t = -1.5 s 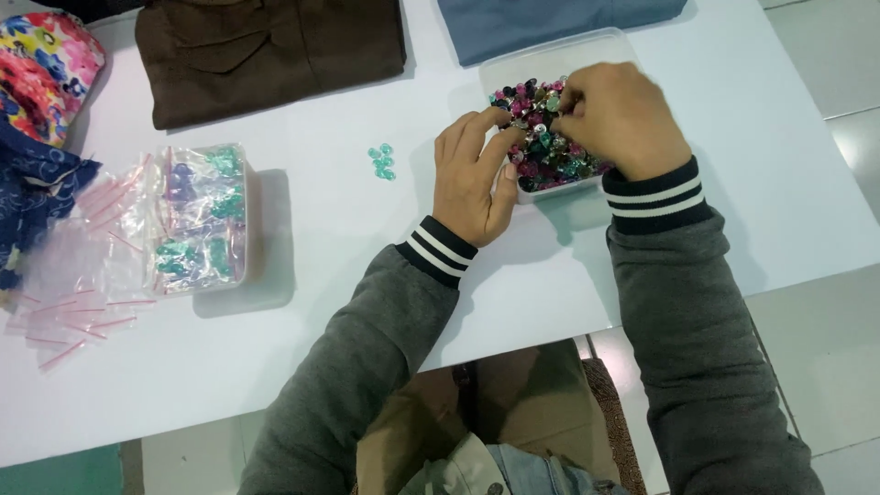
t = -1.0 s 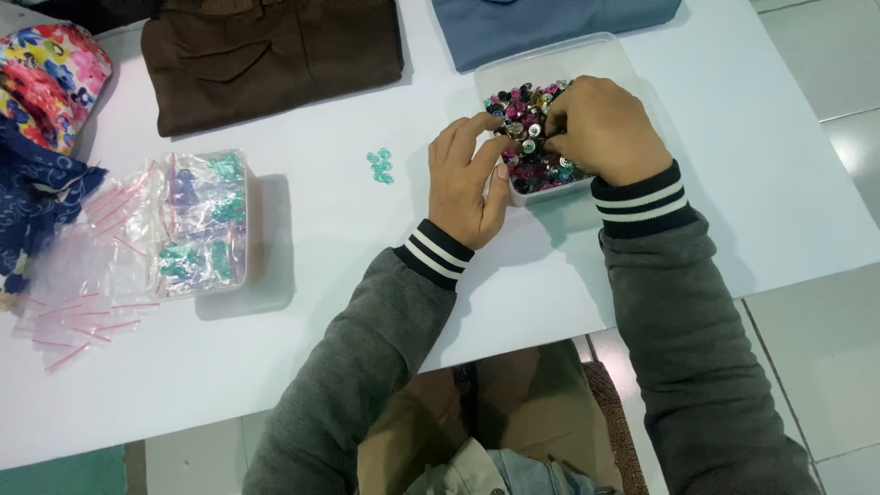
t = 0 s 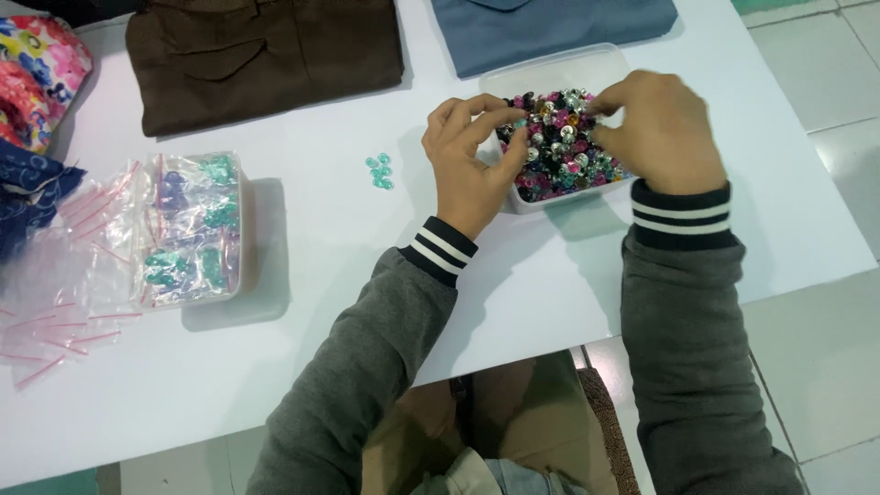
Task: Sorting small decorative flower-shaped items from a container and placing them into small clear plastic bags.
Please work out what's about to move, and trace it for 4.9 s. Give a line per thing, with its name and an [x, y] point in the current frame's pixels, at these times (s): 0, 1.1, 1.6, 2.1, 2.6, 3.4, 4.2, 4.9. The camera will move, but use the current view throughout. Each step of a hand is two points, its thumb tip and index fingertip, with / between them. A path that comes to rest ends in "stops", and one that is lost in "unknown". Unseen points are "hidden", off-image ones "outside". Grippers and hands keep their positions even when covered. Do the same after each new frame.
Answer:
small clear zip bag: hidden hidden hidden hidden hidden hidden [109, 325] [376, 97]
teal flower bead: [520, 124] [399, 197] [377, 203] stops
teal flower bead: hidden [411, 196] [394, 197] stops
left hand: [523, 130]/[525, 119] [399, 206]/[398, 197] [385, 210]/[373, 198] [287, 431]/[278, 422] outside [129, 321]/[122, 320] [112, 299]/[117, 296] [367, 145]/[366, 131]
right hand: [596, 128]/[591, 109] [410, 203]/[407, 193] [392, 206]/[388, 198] [390, 211]/[375, 178] [380, 222]/[405, 232] [306, 318]/[336, 326] [296, 263]/[336, 269] [393, 112]/[387, 116]

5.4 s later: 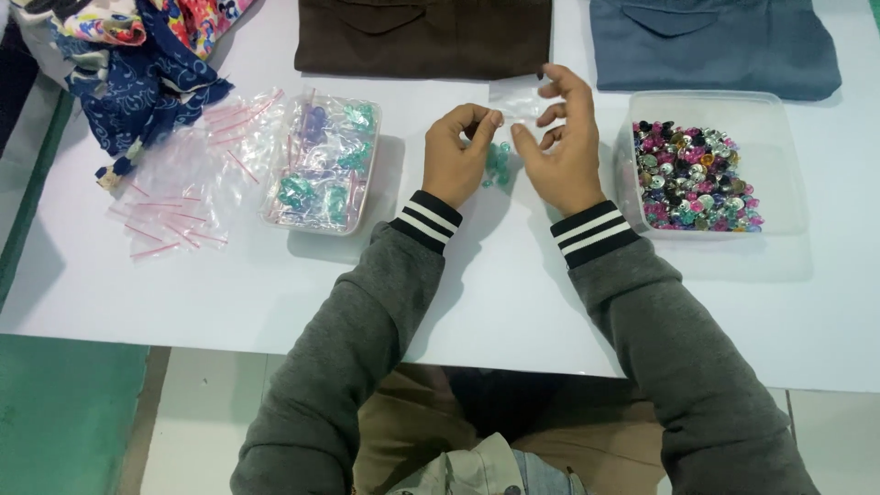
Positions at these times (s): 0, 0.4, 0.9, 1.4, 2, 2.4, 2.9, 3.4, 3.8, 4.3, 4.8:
small clear zip bag: [516, 100] [485, 89] [496, 110] [483, 107] [497, 130] [501, 135] [496, 133] [498, 134] stops
left hand: [497, 111]/[498, 133] [499, 118]/[493, 132] [502, 125]/[502, 126] [489, 131]/[493, 111] [490, 140]/[502, 110] [488, 139]/[505, 111] [480, 133]/[496, 115] [488, 130]/[496, 120] [508, 152]/[513, 102] [508, 151]/[507, 105] [511, 143]/[506, 106]
right hand: [517, 129]/[545, 70] [506, 132]/[502, 106] [511, 121]/[498, 114] [501, 133]/[500, 98] [497, 134]/[498, 105] [506, 122]/[501, 130] [500, 131]/[495, 132] [499, 130]/[497, 136] [512, 126]/[509, 118] [518, 121]/[512, 97] [510, 122]/[519, 108]

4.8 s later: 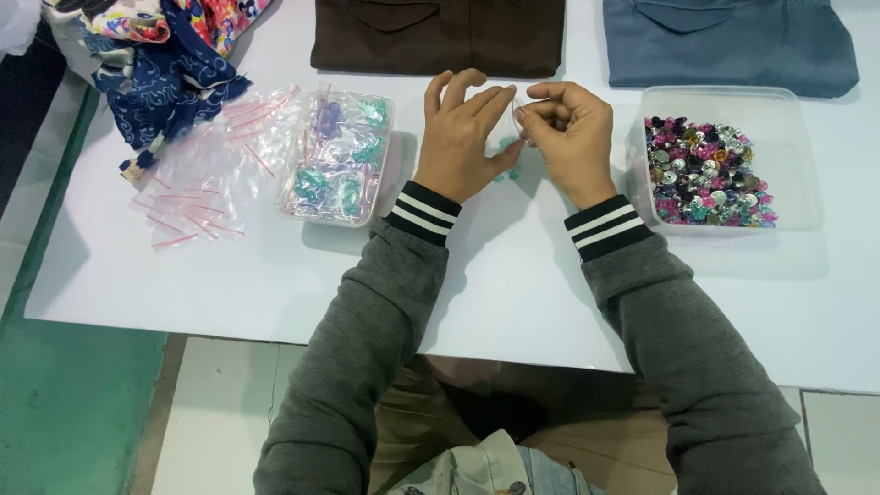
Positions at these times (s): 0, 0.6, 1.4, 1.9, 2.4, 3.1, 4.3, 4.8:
small clear zip bag: [510, 122] [506, 126] [475, 104] [479, 106] [483, 108] [503, 119] [485, 107] [502, 119]
teal flower bead: hidden [515, 175] [515, 175] [515, 175] [515, 175] hidden [512, 166] [532, 107]
pinch of teal flower beads: hidden hidden [501, 144] [508, 139] [508, 150] [521, 108] hidden hidden
left hand: [518, 132]/[513, 94] [524, 139]/[515, 103] [496, 115]/[475, 73] [497, 120]/[478, 78] [502, 120]/[482, 80] [522, 133]/[505, 92] [507, 118]/[483, 77] [523, 127]/[505, 89]
right hand: [517, 111]/[527, 96] [518, 109]/[517, 113] [524, 149]/[496, 144] [515, 143]/[501, 131] [514, 157]/[504, 147] [524, 110]/[521, 105] [511, 174]/[512, 169] [533, 112]/[533, 106]

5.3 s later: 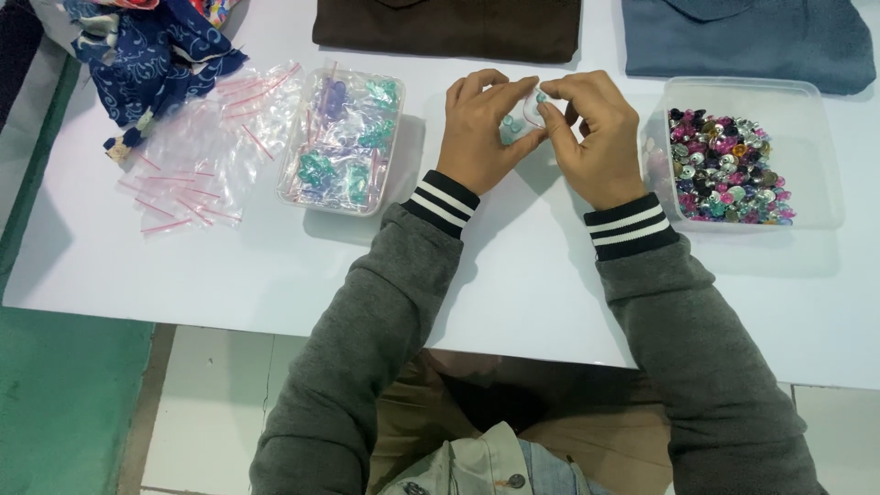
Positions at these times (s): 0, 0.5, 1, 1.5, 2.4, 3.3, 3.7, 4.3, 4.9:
small clear zip bag: [525, 114] [500, 93] [498, 93] [501, 98] [509, 104] [497, 92] [509, 101] [538, 135] [550, 129]
teal flower bead: [510, 167] [510, 167] [510, 167] [510, 167] [510, 167] [512, 153] [548, 111] hidden hidden
pinch of teal flower beads: [516, 150] [516, 150] [513, 146] [526, 136] hidden hidden hidden hidden hidden
left hand: [549, 126]/[533, 81] [525, 105]/[504, 60] [523, 104]/[501, 62] [523, 109]/[502, 66] [533, 119]/[513, 73] [520, 103]/[498, 62] [532, 113]/[510, 70] [550, 148]/[553, 107] [543, 133]/[534, 135]
right hand: [545, 101]/[542, 89] [527, 153]/[513, 139] [527, 148]/[515, 143] [534, 136]/[537, 139] [548, 87]/[545, 91] [516, 155]/[516, 156] [545, 114]/[543, 105] [550, 125]/[552, 94] [563, 121]/[564, 121]

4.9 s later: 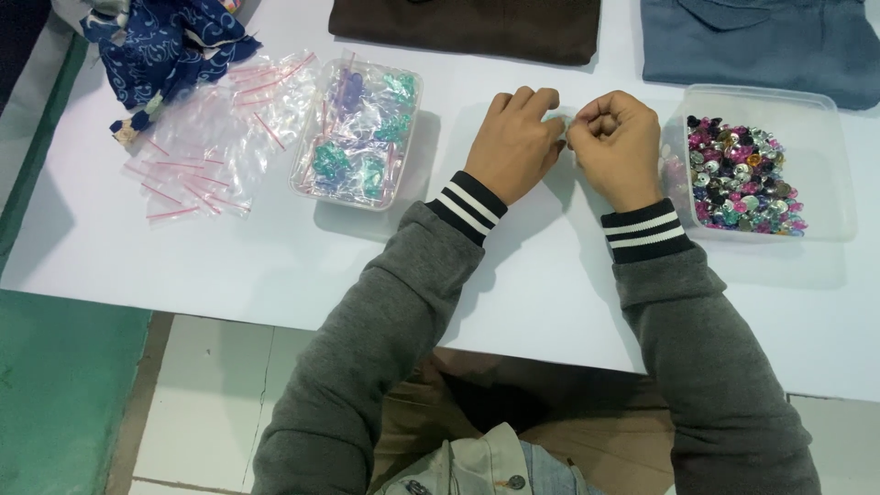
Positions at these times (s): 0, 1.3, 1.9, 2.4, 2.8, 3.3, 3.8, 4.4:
small clear zip bag: [564, 132] [545, 126] [538, 133] [535, 116] [374, 107] [350, 121] [350, 121] hidden
left hand: [557, 136]/[548, 137] [525, 131]/[522, 127] [533, 128]/[539, 85] [519, 130]/[514, 97] [355, 96]/[343, 66] [345, 111]/[329, 78] [521, 160]/[518, 147] [646, 125]/[651, 68]
right hand: [578, 125]/[579, 125] [550, 135]/[551, 77] [555, 120]/[561, 124] [566, 103]/[572, 111] [400, 114]/[411, 127] [445, 78]/[475, 118] [544, 149]/[560, 170] [688, 91]/[689, 92]

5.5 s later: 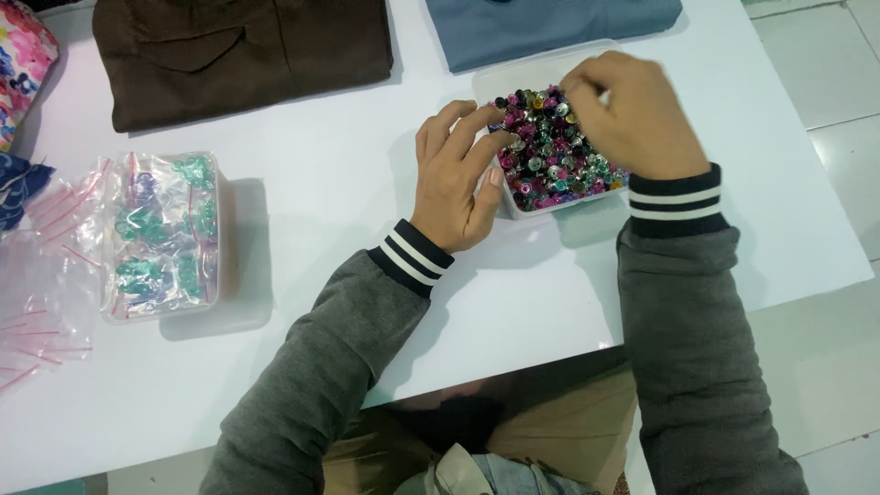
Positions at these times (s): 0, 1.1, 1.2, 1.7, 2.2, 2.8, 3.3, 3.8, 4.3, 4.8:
left hand: [493, 168]/[513, 142] [494, 166]/[509, 148] [494, 166]/[509, 147] [494, 161]/[506, 150] [495, 163]/[507, 149] [497, 161]/[507, 150] [497, 161]/[508, 150] [493, 158]/[507, 149] [509, 140]/[503, 103] [507, 142]/[507, 123]
right hand: [570, 80]/[560, 96] [590, 83]/[566, 106] [576, 87]/[558, 126] [578, 67]/[567, 102] [582, 98]/[559, 134] [575, 109]/[565, 95] [548, 141]/[539, 125] [545, 145]/[536, 127] [503, 127]/[503, 115] [541, 129]/[545, 139]

